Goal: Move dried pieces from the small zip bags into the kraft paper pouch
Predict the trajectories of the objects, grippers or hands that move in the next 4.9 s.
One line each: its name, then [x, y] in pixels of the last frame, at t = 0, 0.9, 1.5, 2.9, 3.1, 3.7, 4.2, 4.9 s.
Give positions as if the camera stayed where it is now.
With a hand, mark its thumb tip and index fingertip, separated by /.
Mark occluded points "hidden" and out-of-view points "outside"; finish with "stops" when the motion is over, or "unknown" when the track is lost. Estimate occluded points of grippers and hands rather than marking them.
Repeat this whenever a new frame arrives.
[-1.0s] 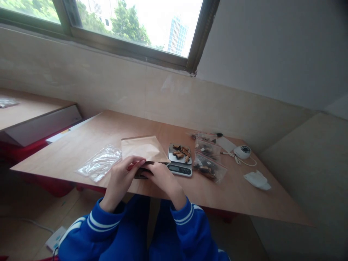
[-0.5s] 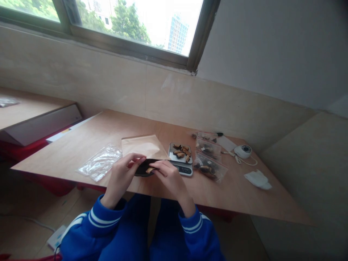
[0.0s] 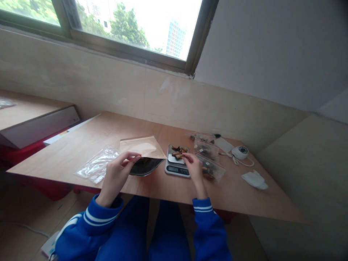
brown dried slice: [178, 156] [177, 157] [173, 168] stops
pale dried slice with dark rind: hidden hidden hidden hidden hidden hidden [160, 159] [175, 156]
left hand: [139, 157]/[139, 157] [140, 159]/[139, 160] [141, 159]/[140, 160] [146, 158]/[147, 158] [146, 157]/[147, 157] [143, 155]/[144, 155] [143, 154]/[143, 153] [139, 154]/[139, 154]
right hand: [184, 156]/[182, 155] [177, 161]/[175, 160] [178, 158]/[176, 157] [139, 158]/[130, 158] [142, 156]/[132, 157] [150, 163]/[145, 163] [167, 161]/[166, 159] [178, 158]/[175, 157]

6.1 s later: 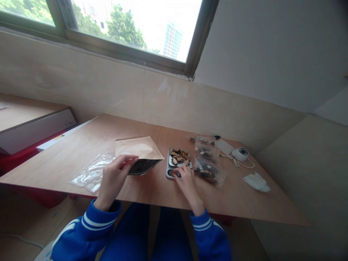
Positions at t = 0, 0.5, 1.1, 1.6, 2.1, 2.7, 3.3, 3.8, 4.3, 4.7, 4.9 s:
clear zip bag with red seal: [93, 173] [93, 173] [93, 173] [98, 169] [159, 164] [168, 178] [157, 187] [160, 182] [163, 184] [163, 186] [161, 182]
brown dried slice: [176, 173] [182, 165] hidden hidden hidden hidden hidden hidden hidden hidden hidden
left hand: [137, 160]/[137, 159] [137, 162]/[137, 160] [141, 163]/[143, 165] [113, 170]/[112, 171] [154, 173]/[154, 170] [153, 176]/[151, 174] [152, 175]/[151, 177] [151, 162]/[151, 165] [154, 163]/[154, 166] [153, 163]/[153, 167] [150, 164]/[150, 167]
right hand: [176, 173]/[173, 173] [183, 166]/[181, 166] [196, 183]/[191, 180] [199, 183]/[196, 181] [167, 183]/[165, 176] [176, 178]/[175, 189] [180, 164]/[181, 156] [185, 162]/[183, 159] [184, 154]/[182, 152] [165, 166]/[162, 162] [179, 159]/[174, 157]

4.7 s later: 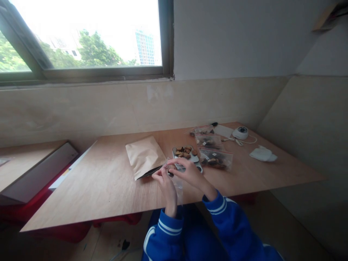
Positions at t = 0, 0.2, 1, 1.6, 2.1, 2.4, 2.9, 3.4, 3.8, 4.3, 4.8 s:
right hand: [172, 167]/[168, 164] [184, 156]/[179, 156] [186, 157]/[184, 151] [176, 163]/[176, 147] [187, 153]/[186, 147] [189, 152]/[186, 148] [191, 150]/[190, 149] [183, 153]/[180, 149] [181, 155]/[182, 149] [185, 152]/[183, 149] [173, 169]/[167, 164]

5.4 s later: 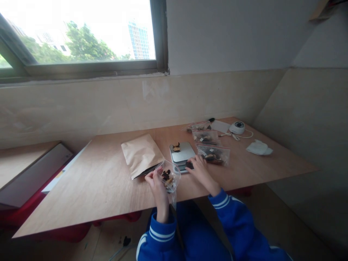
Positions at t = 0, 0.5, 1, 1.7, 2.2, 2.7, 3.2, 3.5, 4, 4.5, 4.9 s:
clear zip bag with red seal: [170, 181] [170, 180] [169, 182] [172, 184] [172, 184] [179, 183] [193, 176] [194, 182] [188, 182] [186, 183] [186, 186]
left hand: [154, 170]/[155, 173] [156, 170]/[156, 172] [153, 171]/[154, 174] [156, 172]/[157, 175] [157, 171]/[158, 174] [162, 167]/[170, 168] [180, 173]/[179, 170] [176, 170]/[181, 173] [166, 169]/[169, 168] [167, 177]/[166, 175] [165, 178]/[163, 177]
right hand: [187, 166]/[188, 164] [176, 165]/[175, 160] [175, 150]/[173, 144] [176, 149]/[176, 148] [177, 157]/[172, 155] [186, 158]/[188, 160] [212, 159]/[211, 163] [213, 161]/[213, 165] [211, 165]/[204, 169] [206, 165]/[202, 165] [207, 168]/[205, 167]

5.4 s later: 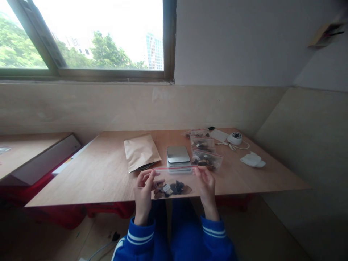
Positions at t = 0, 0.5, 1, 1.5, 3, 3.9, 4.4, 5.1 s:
left hand: [155, 172]/[154, 172] [157, 172]/[157, 173] [158, 175]/[158, 177] [156, 176]/[155, 177] [159, 178]/[158, 181] [161, 179]/[159, 176] [163, 181]/[161, 183] [165, 183]/[165, 183]
right hand: [195, 169]/[194, 170] [190, 167]/[189, 167] [190, 169]/[188, 170] [187, 170]/[186, 171] [184, 174]/[183, 174] [183, 176]/[181, 176] [179, 177]/[178, 179] [180, 178]/[178, 179]

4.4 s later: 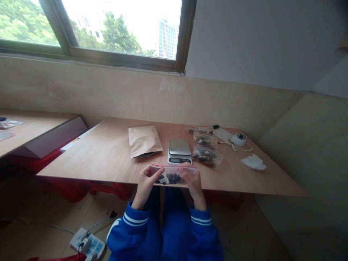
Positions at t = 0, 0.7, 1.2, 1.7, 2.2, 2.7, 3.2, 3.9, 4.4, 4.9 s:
kraft paper pouch: [145, 141] [145, 141] [145, 141] [145, 141] [145, 141] [145, 141] [145, 141] [145, 141] [145, 141] [150, 133]
clear zip bag with red seal: [171, 175] [172, 177] [169, 177] [166, 178] [166, 177] [165, 177] [198, 168] [209, 166] stops
left hand: [163, 169]/[161, 171] [165, 171]/[164, 171] [165, 171]/[164, 173] [162, 169]/[162, 171] [164, 172]/[164, 173] [164, 170]/[162, 172] [154, 166]/[159, 168] [145, 165]/[148, 168] [138, 159]/[139, 150] [139, 119]/[137, 115]
right hand: [179, 168]/[177, 170] [180, 168]/[178, 170] [175, 172]/[174, 172] [172, 168]/[172, 172] [168, 171]/[167, 171] [166, 168]/[167, 170] [200, 159]/[202, 158] [202, 160]/[207, 155] [204, 160]/[210, 153] [204, 160]/[207, 154]

